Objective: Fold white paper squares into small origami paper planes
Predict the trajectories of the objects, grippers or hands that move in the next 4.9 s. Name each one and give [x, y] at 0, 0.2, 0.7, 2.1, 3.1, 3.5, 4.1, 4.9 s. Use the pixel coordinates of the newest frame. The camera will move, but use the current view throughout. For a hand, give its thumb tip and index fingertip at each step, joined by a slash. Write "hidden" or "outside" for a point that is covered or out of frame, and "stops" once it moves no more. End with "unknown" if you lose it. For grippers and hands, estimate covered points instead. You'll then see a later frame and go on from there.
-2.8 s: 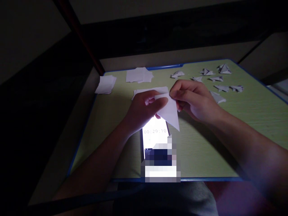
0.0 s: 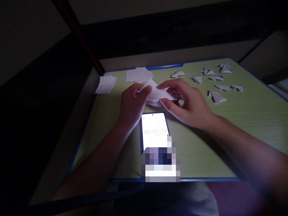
white paper square being folded: [156, 94] [156, 92] [157, 93] [160, 92] [161, 91] [161, 91] [161, 89] [162, 93]
left hand: [151, 86]/[149, 93] [151, 87]/[150, 93] [151, 87]/[150, 92] [159, 90]/[158, 94] [161, 90]/[158, 95] [160, 90]/[159, 97] [159, 87]/[159, 95] [161, 92]/[159, 97]
right hand: [161, 103]/[158, 91] [161, 102]/[158, 91] [159, 106]/[159, 91] [161, 104]/[157, 86] [161, 103]/[155, 86] [160, 103]/[157, 86] [162, 98]/[160, 82] [169, 88]/[165, 85]

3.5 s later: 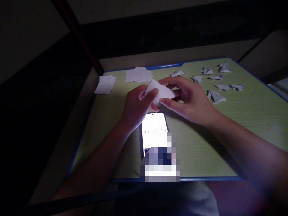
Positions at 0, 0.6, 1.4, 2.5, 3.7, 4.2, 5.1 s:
white paper square being folded: [161, 91] [160, 89] [161, 93] [166, 97] [169, 94] stops
left hand: [160, 89]/[158, 96] [158, 87]/[158, 94] [160, 92]/[159, 97] [163, 102]/[163, 105] [162, 99]/[161, 104] stops
right hand: [160, 103]/[156, 86] [162, 98]/[159, 82] [168, 88]/[165, 85] [167, 91]/[162, 90] [169, 84]/[170, 85] [169, 84]/[172, 91] [172, 83]/[174, 89]

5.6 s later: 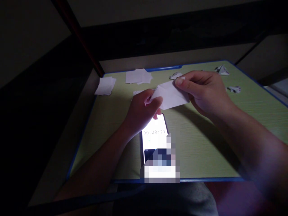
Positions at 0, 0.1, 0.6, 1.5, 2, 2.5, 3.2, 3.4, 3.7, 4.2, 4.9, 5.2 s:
white paper square being folded: [170, 95] [170, 95] [169, 93] [168, 94] [167, 96] [167, 96] [166, 97] [166, 95] [167, 95] [165, 99] stops
left hand: [162, 100]/[159, 106] [161, 100]/[159, 106] [160, 99]/[158, 105] [159, 100]/[159, 105] [161, 100]/[159, 106] [161, 101]/[158, 107] [162, 100]/[160, 107] [162, 100]/[160, 107] [164, 93]/[160, 103] [160, 97]/[159, 101] [163, 97]/[159, 99] [160, 96]/[157, 98]
right hand: [173, 83]/[176, 86] [174, 83]/[177, 86] [175, 80]/[174, 83] [169, 88]/[171, 92] [167, 92]/[167, 93] [166, 93]/[167, 95] [165, 93]/[164, 95] [165, 92]/[167, 95] [166, 90]/[166, 94] [162, 96]/[163, 97] [163, 93]/[165, 97] [164, 91]/[170, 98]

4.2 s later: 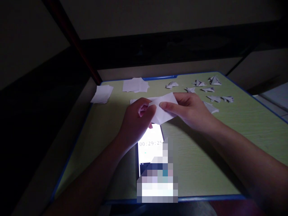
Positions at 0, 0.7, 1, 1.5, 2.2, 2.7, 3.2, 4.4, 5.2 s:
right hand: [159, 107]/[160, 108] [159, 105]/[161, 108] [160, 102]/[166, 109] [160, 102]/[168, 109] [161, 99]/[170, 110] [161, 99]/[170, 110] [161, 100]/[169, 110] [160, 101]/[168, 111] [159, 103]/[168, 111]

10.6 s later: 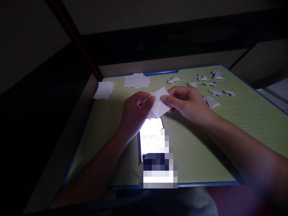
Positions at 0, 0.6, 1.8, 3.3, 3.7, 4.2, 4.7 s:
white paper square being folded: [159, 103] [157, 102] [155, 99] [156, 98] [154, 96] [158, 99] [157, 99]
left hand: [154, 99]/[153, 103] [153, 97]/[152, 101] [150, 94]/[150, 101] [151, 99]/[149, 100] [149, 97]/[147, 98] [152, 102]/[153, 101] [150, 98]/[153, 101]
right hand: [158, 99]/[166, 104] [159, 99]/[165, 101] [159, 96]/[166, 104] [158, 100]/[165, 100] [159, 100]/[164, 99] [160, 102]/[161, 101] [162, 97]/[157, 100]

